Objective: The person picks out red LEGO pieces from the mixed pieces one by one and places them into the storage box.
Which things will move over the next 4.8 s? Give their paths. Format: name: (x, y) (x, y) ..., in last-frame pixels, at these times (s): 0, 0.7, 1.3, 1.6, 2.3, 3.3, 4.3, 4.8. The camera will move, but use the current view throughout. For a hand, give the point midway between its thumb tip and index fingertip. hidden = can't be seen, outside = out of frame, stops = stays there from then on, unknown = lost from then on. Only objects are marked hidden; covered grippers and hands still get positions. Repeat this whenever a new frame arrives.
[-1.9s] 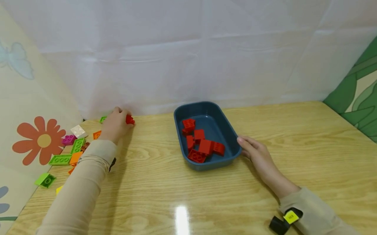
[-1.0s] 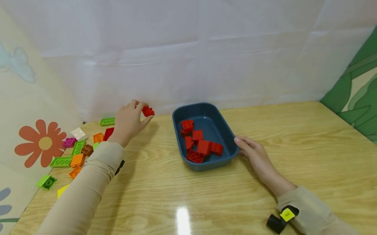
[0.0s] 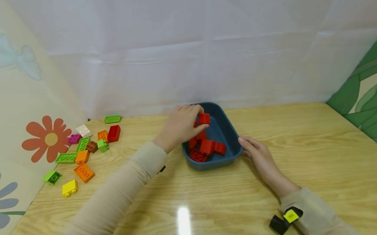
small red LEGO brick: (204, 119) (220, 129) (222, 131) (222, 132) (219, 137) stops
left hand: (213, 120) (230, 129) (231, 132) (232, 133) (230, 125) (203, 112) (154, 113) (129, 120)

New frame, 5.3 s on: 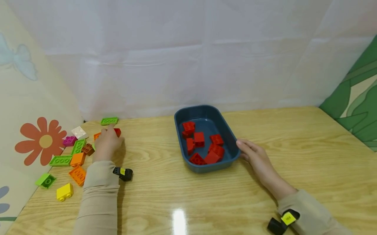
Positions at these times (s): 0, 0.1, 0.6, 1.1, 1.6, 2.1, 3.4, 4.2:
long red LEGO brick: (117, 133) (118, 133) (119, 127) (125, 116) (143, 106) (169, 111) (208, 141) hidden
left hand: (125, 130) (124, 130) (126, 126) (131, 115) (153, 104) (178, 109) (217, 142) unknown

